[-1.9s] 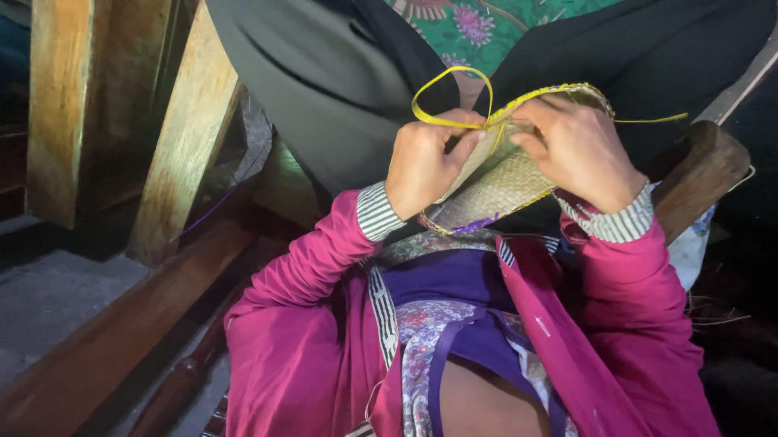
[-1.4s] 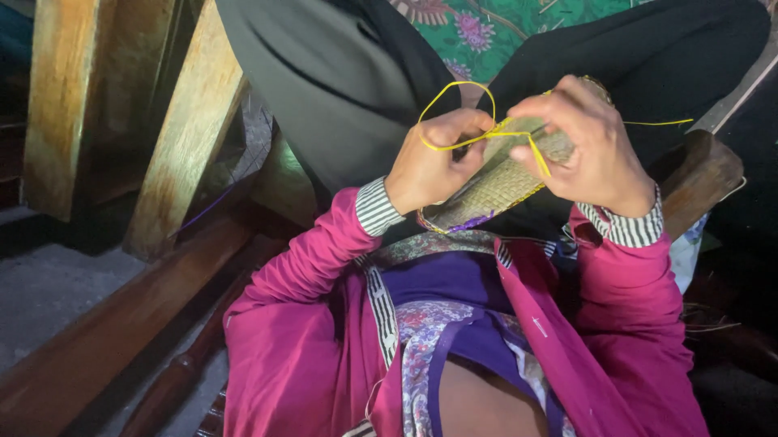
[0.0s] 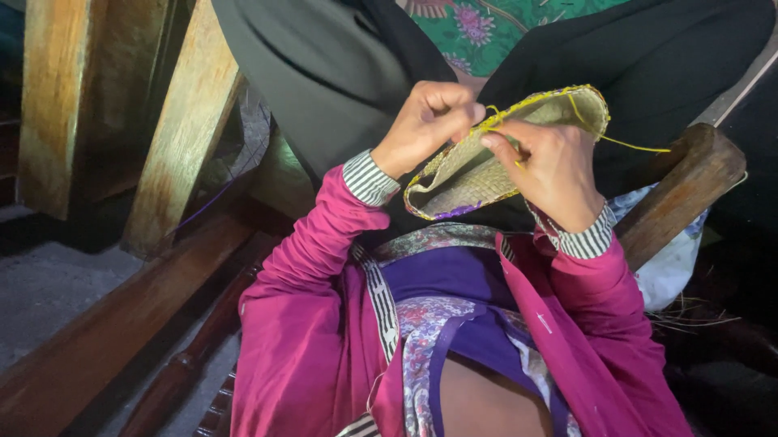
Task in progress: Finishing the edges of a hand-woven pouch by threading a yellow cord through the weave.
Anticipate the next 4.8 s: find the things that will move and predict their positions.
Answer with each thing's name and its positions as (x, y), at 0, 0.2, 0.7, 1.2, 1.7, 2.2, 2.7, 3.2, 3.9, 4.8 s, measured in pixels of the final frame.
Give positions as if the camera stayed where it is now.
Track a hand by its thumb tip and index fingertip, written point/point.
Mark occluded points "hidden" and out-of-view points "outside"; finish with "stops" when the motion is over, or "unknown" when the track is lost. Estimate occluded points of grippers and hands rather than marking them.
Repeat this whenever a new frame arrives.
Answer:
yellow cord: (490, 119) (502, 126) (493, 122) (496, 132) (495, 123) (470, 120) (511, 118) (535, 114) (513, 138) (508, 135)
left hand: (478, 112)/(458, 138) (466, 112)/(438, 135) (478, 115)/(470, 138) (486, 121)/(478, 145) (486, 112)/(475, 129) (476, 117)/(473, 116) (472, 130)/(472, 144) (488, 136)/(476, 142) (481, 136)/(469, 140) (476, 158)/(486, 133)
right hand: (490, 141)/(500, 143) (507, 137)/(517, 141) (499, 142)/(515, 125) (479, 147)/(501, 134) (506, 137)/(506, 131) (490, 139)/(490, 133) (502, 134)/(511, 126) (513, 141)/(508, 138) (506, 141)/(513, 142) (512, 140)/(515, 121)

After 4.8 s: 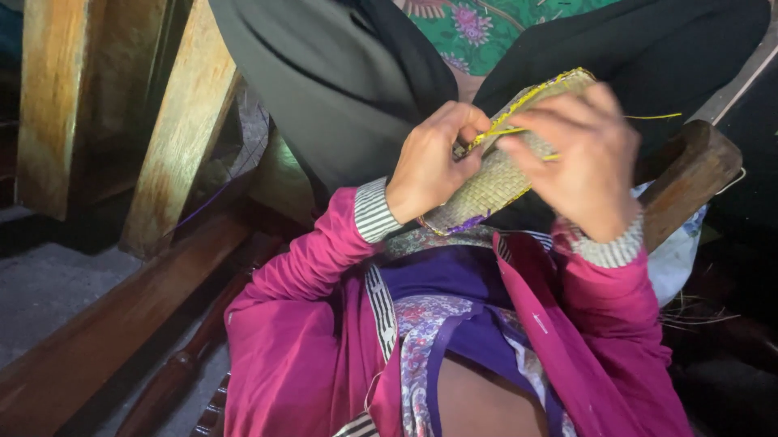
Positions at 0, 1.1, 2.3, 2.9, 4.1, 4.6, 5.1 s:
woven straw pouch: (504, 155) (510, 138) (506, 144) (506, 145) (521, 107) (518, 104) (513, 100)
yellow cord: (504, 134) (507, 151) (532, 154) (515, 169) (510, 122) (512, 123) (519, 111)
left hand: (473, 156)/(483, 131) (483, 166)/(468, 161) (484, 189)/(488, 177) (487, 194)/(481, 180) (509, 136)/(512, 119) (500, 139)/(505, 128) (497, 150)/(493, 122)
right hand: (509, 138)/(512, 119) (501, 126)/(495, 137) (559, 114)/(564, 112) (519, 163)/(534, 151) (520, 109)/(515, 110) (520, 118)/(510, 119) (520, 96)/(516, 105)

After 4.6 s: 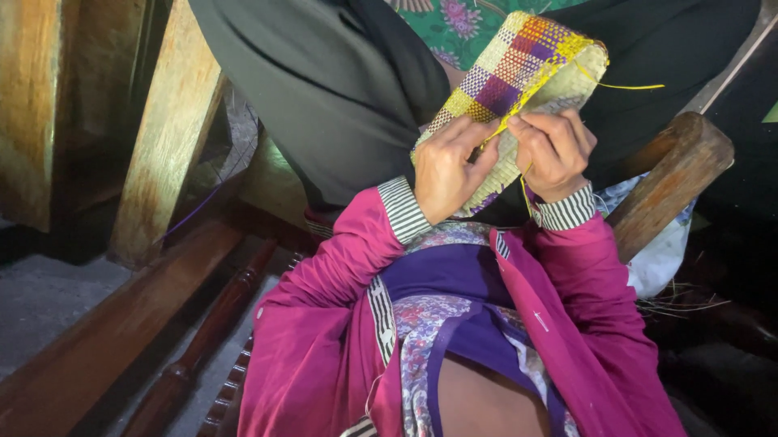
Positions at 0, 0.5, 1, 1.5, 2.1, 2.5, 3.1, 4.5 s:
woven straw pouch: (514, 104) (509, 100) (528, 91) (525, 88) (520, 90) (520, 90) (531, 89) (528, 100)
yellow cord: (508, 124) (515, 111) (560, 135) (591, 122) (499, 98) (496, 109) (507, 106) (554, 70)
left hand: (497, 140)/(502, 129) (493, 150)/(489, 123) (480, 130)/(475, 107) (476, 120)/(474, 99) (466, 111)/(470, 92) (466, 113)/(471, 89) (472, 118)/(483, 97) (508, 98)/(517, 72)
right hand: (517, 119)/(506, 120) (517, 97)/(513, 105) (622, 149)/(603, 138) (657, 124)/(579, 76) (506, 96)/(505, 106) (507, 108)/(499, 125) (515, 107)/(518, 133) (539, 109)/(540, 91)

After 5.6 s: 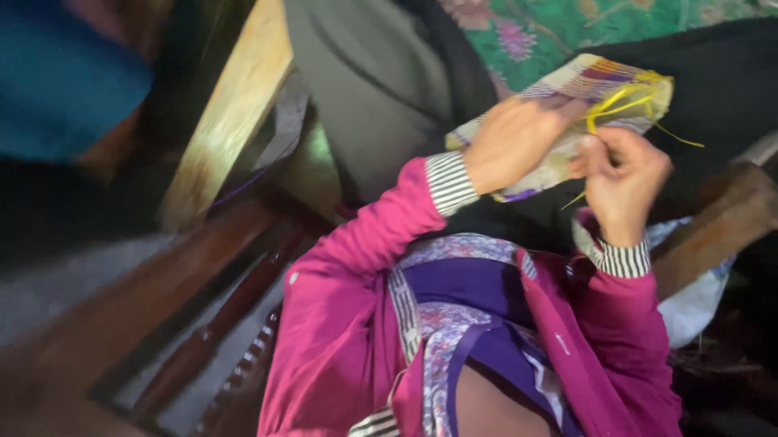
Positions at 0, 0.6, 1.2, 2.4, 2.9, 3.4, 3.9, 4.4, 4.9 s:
woven straw pouch: (565, 121) (532, 168) (529, 141) (521, 114) (516, 116) (530, 118) (541, 119) stops
yellow cord: (596, 115) (566, 173) (545, 162) (566, 130) (575, 82) (586, 117) (624, 123) (619, 133) (628, 138)
thin metal weaving tool: hidden hidden (553, 213) (603, 122) (599, 130) (602, 119) (621, 129) (604, 145) (610, 148)
left hand: (567, 130)/(574, 109) (584, 123)/(581, 117) (566, 128)/(561, 126) (532, 147)/(550, 92) (532, 137)/(540, 143) (557, 164)/(558, 157) (562, 175)/(562, 171) (554, 163)/(560, 160) (560, 174)/(558, 175)
right hand: (588, 147)/(588, 142) (552, 203)/(577, 145) (585, 162)/(569, 141) (578, 137)/(574, 131) (576, 127)/(576, 98) (575, 130)/(571, 129) (594, 126)/(591, 120) (587, 147)/(579, 143) (580, 151)/(581, 146)

